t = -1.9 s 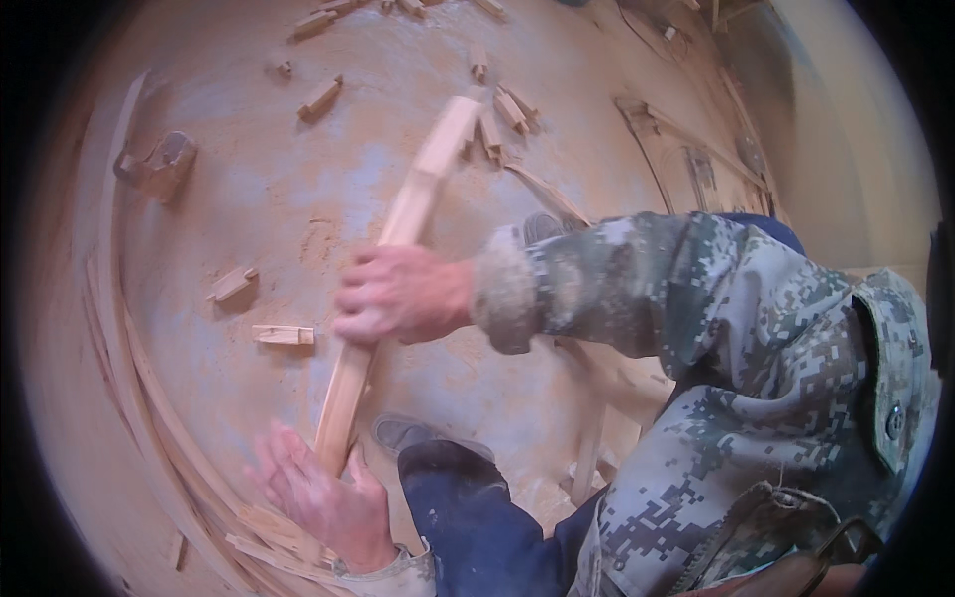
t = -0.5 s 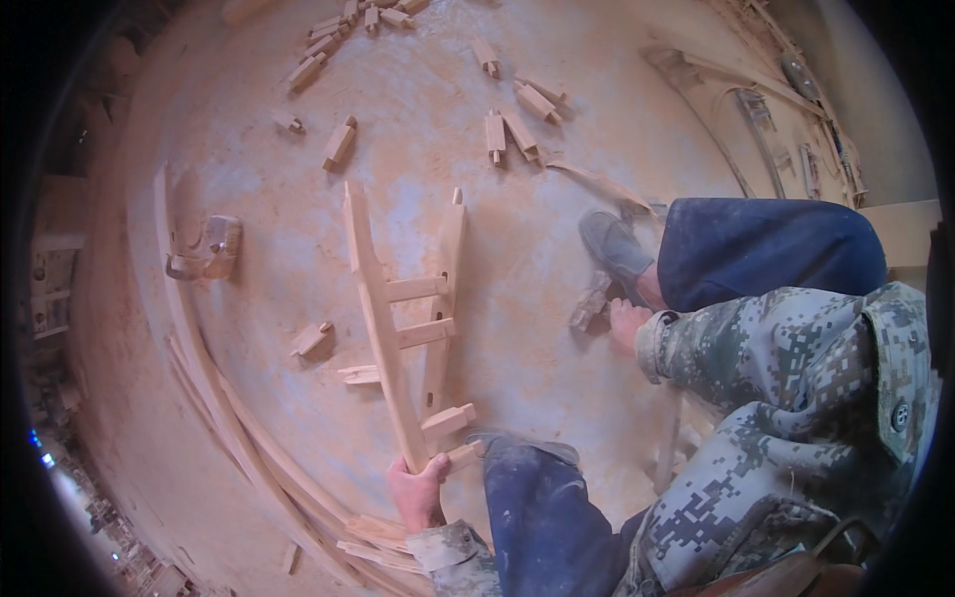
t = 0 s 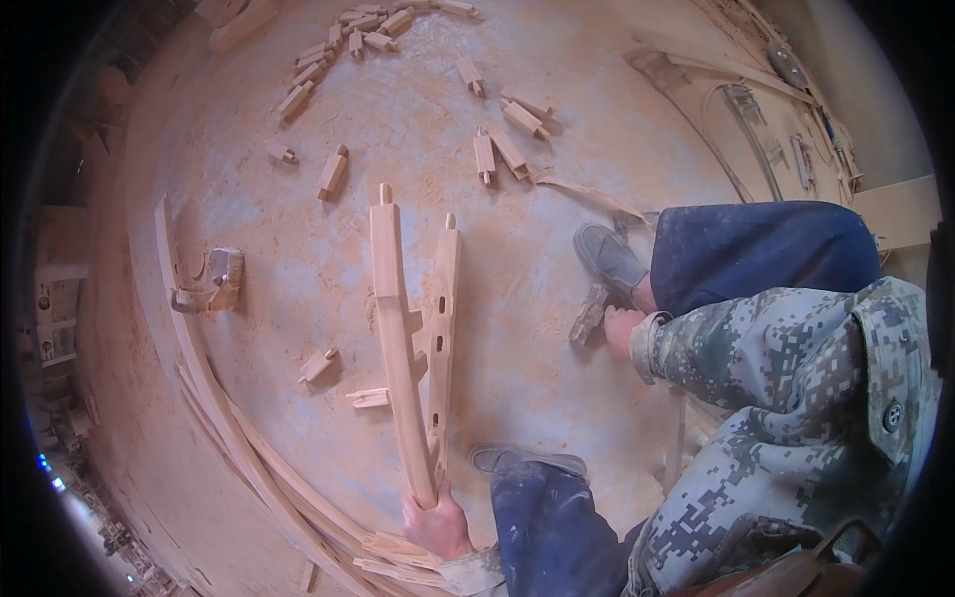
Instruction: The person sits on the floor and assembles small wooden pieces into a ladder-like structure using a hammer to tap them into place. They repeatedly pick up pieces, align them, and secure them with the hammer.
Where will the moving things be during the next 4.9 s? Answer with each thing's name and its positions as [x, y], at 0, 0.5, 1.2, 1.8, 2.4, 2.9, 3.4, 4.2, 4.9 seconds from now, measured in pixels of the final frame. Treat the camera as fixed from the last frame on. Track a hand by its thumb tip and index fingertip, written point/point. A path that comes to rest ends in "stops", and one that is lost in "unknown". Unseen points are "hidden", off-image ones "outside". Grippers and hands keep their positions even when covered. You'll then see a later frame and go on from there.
curved wooden rail with four rungs: [398, 355] [257, 355] [475, 377] [482, 363] [489, 369] [375, 338] [360, 338] [432, 350] [431, 383]
left hand: [447, 485]/[425, 495] [474, 457]/[437, 455] [447, 499]/[416, 479] [461, 492]/[431, 474] [461, 489]/[430, 473] [362, 449]/[329, 436] [302, 417]/[257, 416] [368, 464]/[348, 459] [359, 474]/[340, 484]
right hand: [616, 339]/[617, 320] [394, 443]/[379, 398] [475, 390]/[472, 386] [608, 338]/[601, 315] [502, 345]/[487, 336] [368, 376]/[363, 341] [395, 356]/[367, 318] [504, 326]/[454, 291] [529, 306]/[474, 284]

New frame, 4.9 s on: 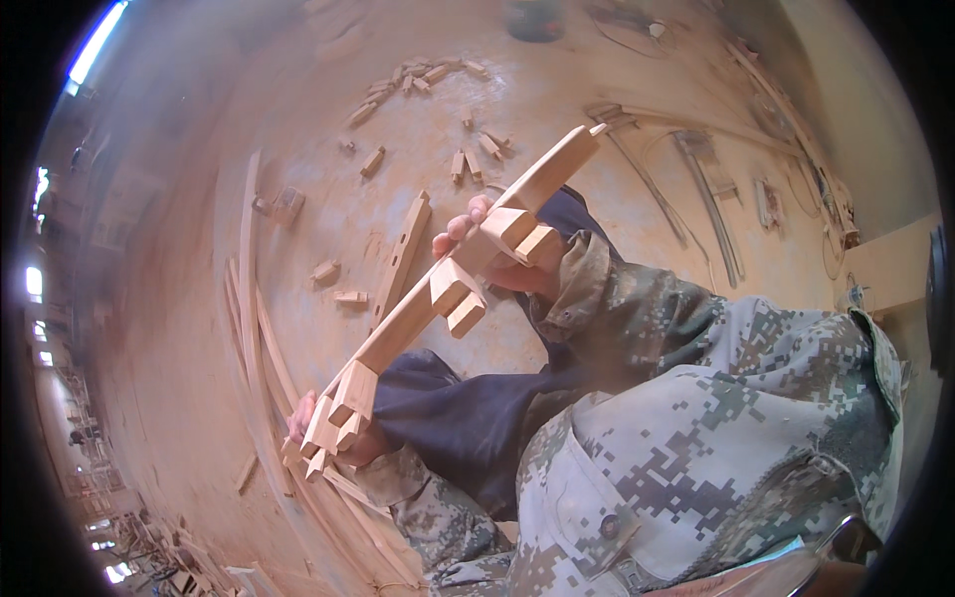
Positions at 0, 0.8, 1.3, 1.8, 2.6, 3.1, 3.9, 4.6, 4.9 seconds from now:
curved wooden rail with four rungs: [422, 303] [401, 322] [431, 286] [467, 309] [425, 294] [412, 294] [419, 293] [415, 309] [416, 303]
metal-headed hammer: [583, 270] [583, 270] [583, 270] [583, 270] [580, 299] [578, 305] [528, 238] [462, 201] [450, 223]
left hand: [331, 390]/[310, 396] [340, 379]/[317, 387] [376, 380]/[338, 372] [428, 420]/[402, 406] [401, 434]/[381, 423] [388, 437]/[372, 431] [394, 436]/[377, 422] [398, 431]/[375, 416] [393, 421]/[373, 409]
right hand: [527, 241]/[482, 213] [508, 212]/[484, 204] [489, 204]/[475, 203] [485, 247]/[484, 251] [590, 318]/[599, 304] [599, 328]/[603, 317] [551, 284]/[547, 261] [511, 231]/[507, 203] [501, 239]/[500, 218]

